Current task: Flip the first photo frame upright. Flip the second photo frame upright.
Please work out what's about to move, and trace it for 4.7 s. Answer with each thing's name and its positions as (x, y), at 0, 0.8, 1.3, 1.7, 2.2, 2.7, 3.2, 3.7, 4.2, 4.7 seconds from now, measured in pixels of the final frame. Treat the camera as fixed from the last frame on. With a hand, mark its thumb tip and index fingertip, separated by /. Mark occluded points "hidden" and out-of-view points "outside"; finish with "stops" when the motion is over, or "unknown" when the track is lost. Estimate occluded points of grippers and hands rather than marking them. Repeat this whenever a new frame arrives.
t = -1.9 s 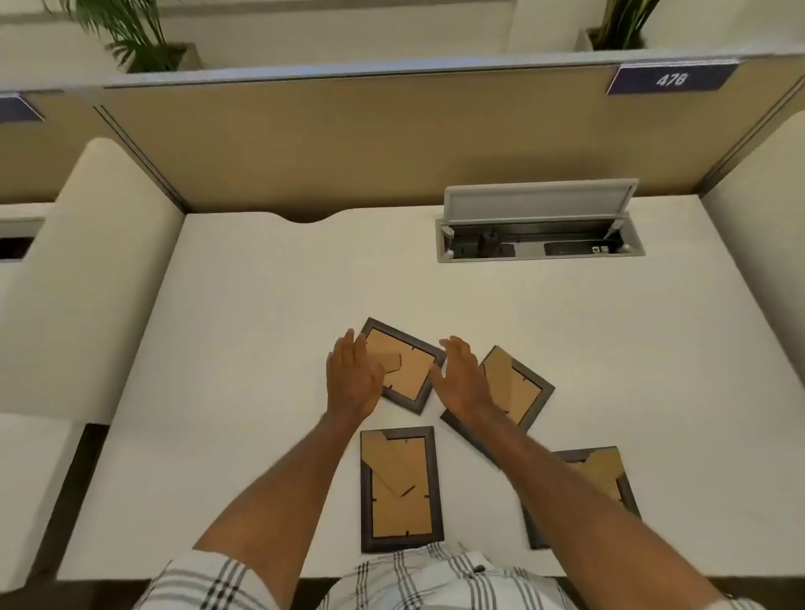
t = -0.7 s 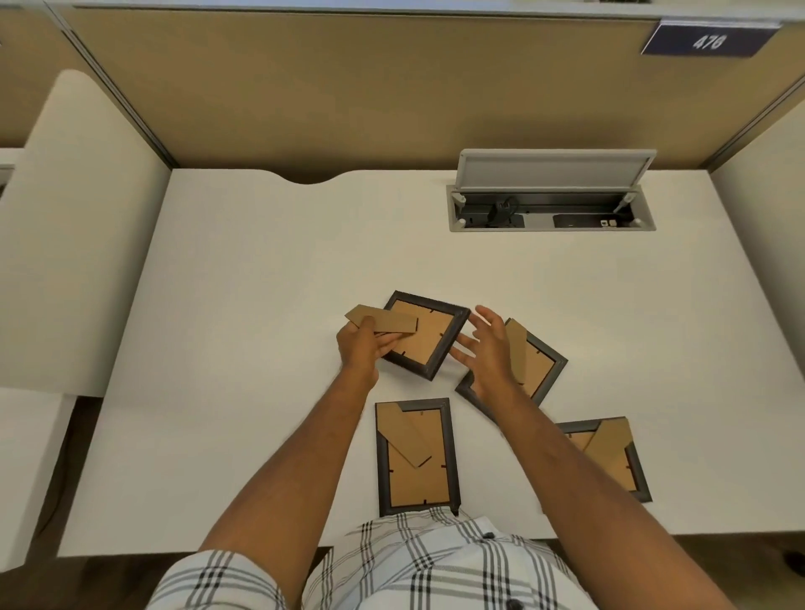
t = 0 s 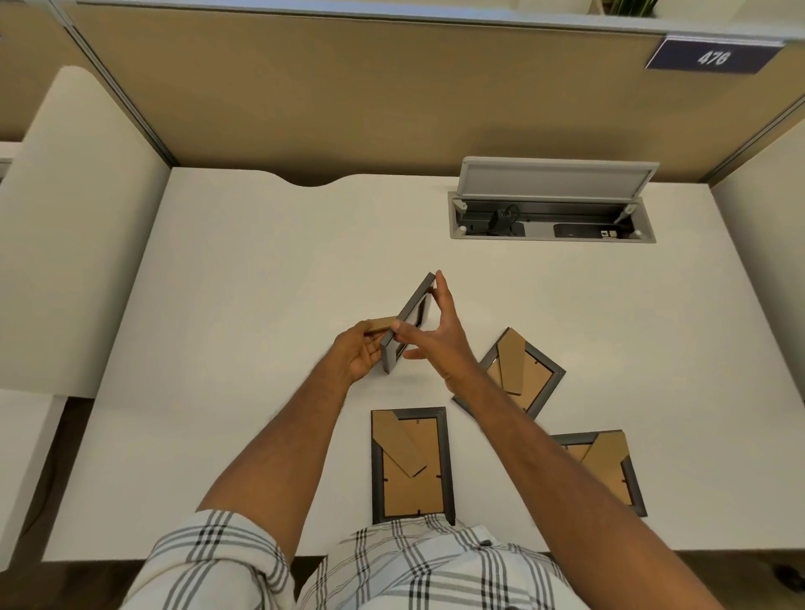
brown photo frame with green floral picture: (409, 322) (384, 315) stops
brown photo frame with multicolored floral picture: (513, 381) (513, 381) (513, 381) (513, 381) (515, 387) (520, 382) (529, 366) (552, 359) stops
left hand: (376, 326)/(384, 326) (370, 314)/(379, 320) (341, 345)/(359, 350) (424, 388)/(436, 397) (469, 390)/(476, 392) (481, 381)/(485, 366) (499, 339)/(510, 344) (515, 330)/(518, 332) (512, 327)/(513, 327) (412, 387)/(419, 379)
right hand: (390, 324)/(436, 272) (364, 304)/(407, 271) (389, 304)/(416, 282) (518, 379)/(530, 365) (516, 389)/(524, 379) (538, 378)/(536, 381) (550, 364)/(546, 362) (571, 358)/(558, 361) (585, 367)/(567, 358) (481, 436)/(481, 449)

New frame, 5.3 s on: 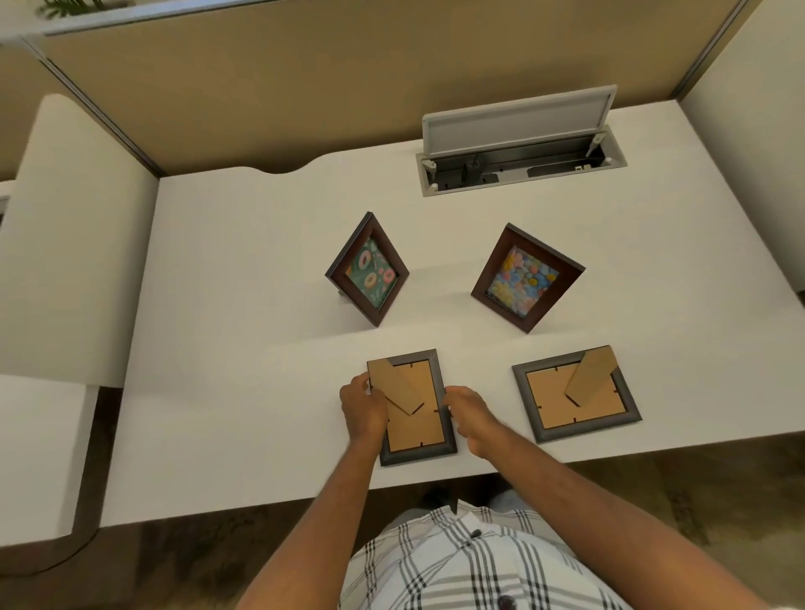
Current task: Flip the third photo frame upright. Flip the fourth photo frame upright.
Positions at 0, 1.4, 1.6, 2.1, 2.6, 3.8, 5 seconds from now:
brown photo frame with multicolored floral picture: (410, 406) (396, 379) (401, 369) stops
black photo frame with multicolored floral picture: (576, 394) (576, 394) (576, 394) (576, 394) (576, 394) (584, 394) (624, 381)
left hand: (374, 387)/(370, 374) (372, 347)/(380, 345) (377, 357)/(389, 355) (367, 352)/(379, 353) (358, 391)/(365, 389) (535, 377)/(520, 367) (641, 362)/(619, 332)
right hand: (452, 402)/(443, 399) (431, 376)/(422, 367) (429, 368)/(421, 361) (429, 368)/(426, 361) (466, 372)/(460, 359) (591, 393)/(589, 378) (624, 378)/(602, 377)

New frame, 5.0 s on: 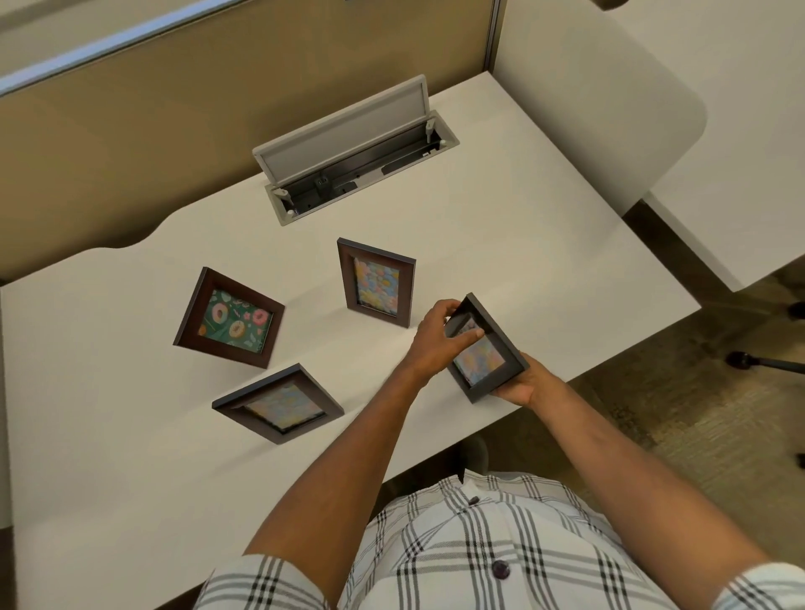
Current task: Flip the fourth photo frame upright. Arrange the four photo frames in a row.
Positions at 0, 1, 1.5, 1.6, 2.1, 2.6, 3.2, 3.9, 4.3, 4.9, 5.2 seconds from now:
brown photo frame with green floral picture: (231, 318) (231, 318) (231, 318) (231, 318) (231, 319) (218, 314) (208, 300) (211, 302) (212, 303) stops
brown photo frame with multicolored floral picture: (279, 404) (279, 404) (279, 404) (279, 404) (279, 404) (279, 404) (279, 404) (279, 404) (279, 380) (279, 288) (271, 278)
left hand: (481, 331)/(463, 306) (443, 342)/(435, 332) (304, 321)/(309, 311) (235, 309)/(239, 300) (207, 348)/(193, 346) (196, 333)/(190, 311) (181, 318)/(178, 297) (186, 319)/(182, 306) stops
right hand: (486, 344)/(472, 348) (508, 397)/(498, 397) (348, 344)/(341, 349) (309, 318)/(303, 320) (233, 298)/(227, 274) (241, 298)/(222, 292) (228, 291)/(215, 283) (322, 412)/(298, 377) (307, 376)/(293, 365) (293, 294)/(295, 282) (286, 284)/(287, 271)

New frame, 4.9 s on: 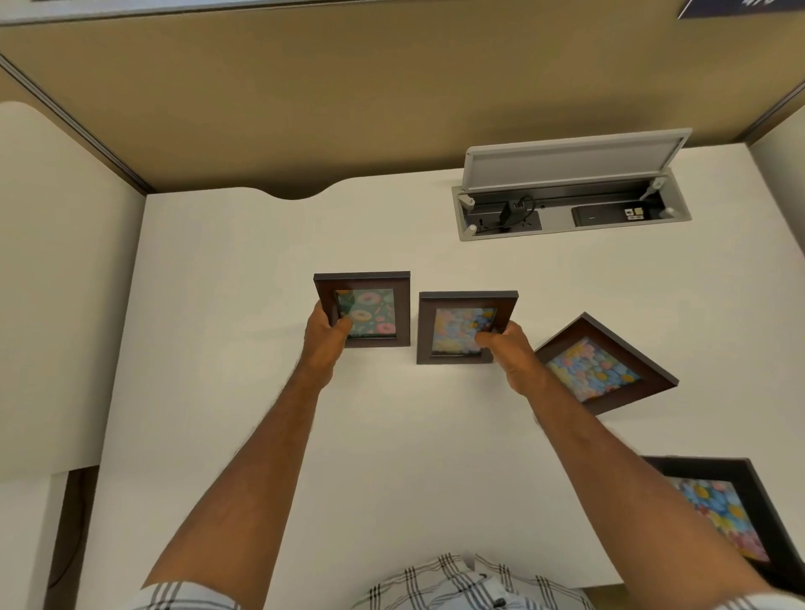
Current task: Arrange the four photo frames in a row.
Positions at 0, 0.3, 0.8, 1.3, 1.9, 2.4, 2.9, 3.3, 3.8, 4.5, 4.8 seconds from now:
brown photo frame with green floral picture: (366, 309) (366, 311) (357, 315) (351, 315) stops
brown photo frame with multicolored floral picture: (595, 367) (595, 367) (595, 367) (595, 367) (595, 367) (591, 368) (557, 327) (528, 302) stops
brown photo frame with multicolored floral picture: (463, 327) (457, 310) (445, 306) (439, 308) stops
left hand: (349, 321)/(346, 300) (351, 322)/(345, 302) (340, 329)/(335, 308) (334, 328)/(330, 307) (334, 330)/(329, 307) (335, 339)/(330, 315) (335, 339)/(330, 314) (334, 339)/(330, 314) (334, 338)/(329, 313) (334, 339)/(326, 313) (351, 358)/(316, 343)
right hand: (474, 338)/(475, 322) (468, 323)/(470, 305) (456, 315)/(460, 300) (449, 316)/(455, 300) (501, 399)/(515, 381) (562, 400)/(599, 413) (557, 352)/(567, 335) (534, 320)/(536, 304) (531, 317)/(533, 300) (529, 321)/(536, 304) (528, 343)/(561, 326)

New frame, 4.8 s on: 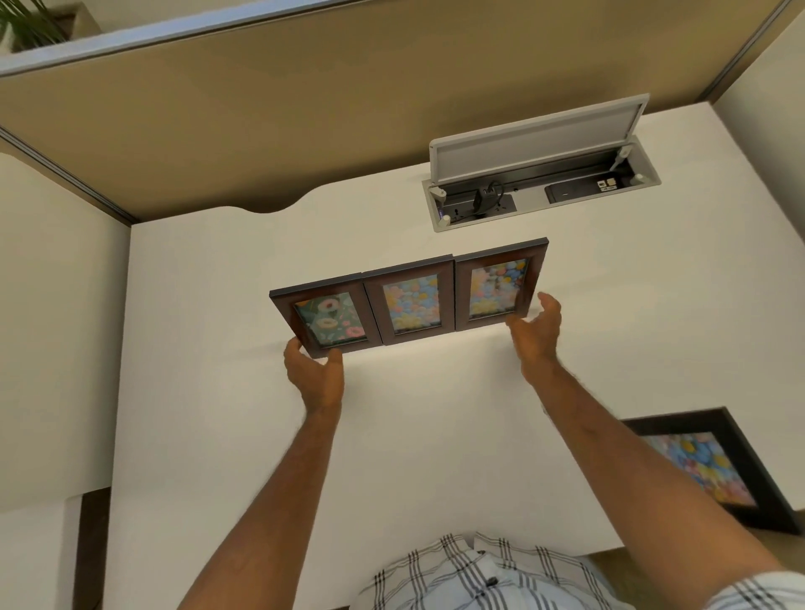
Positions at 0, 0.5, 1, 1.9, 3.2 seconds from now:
black photo frame with multicolored floral picture: (702, 469) (702, 469) (741, 487) (645, 337) (598, 265)
left hand: (337, 357)/(303, 346) (514, 408)/(519, 400) (670, 438)/(667, 422) (552, 339)/(550, 313) (490, 298)/(483, 248)
right hand: (507, 322)/(538, 302) (562, 452)/(583, 431) (646, 517)/(670, 520) (640, 346)/(628, 324) (602, 280)/(590, 266)

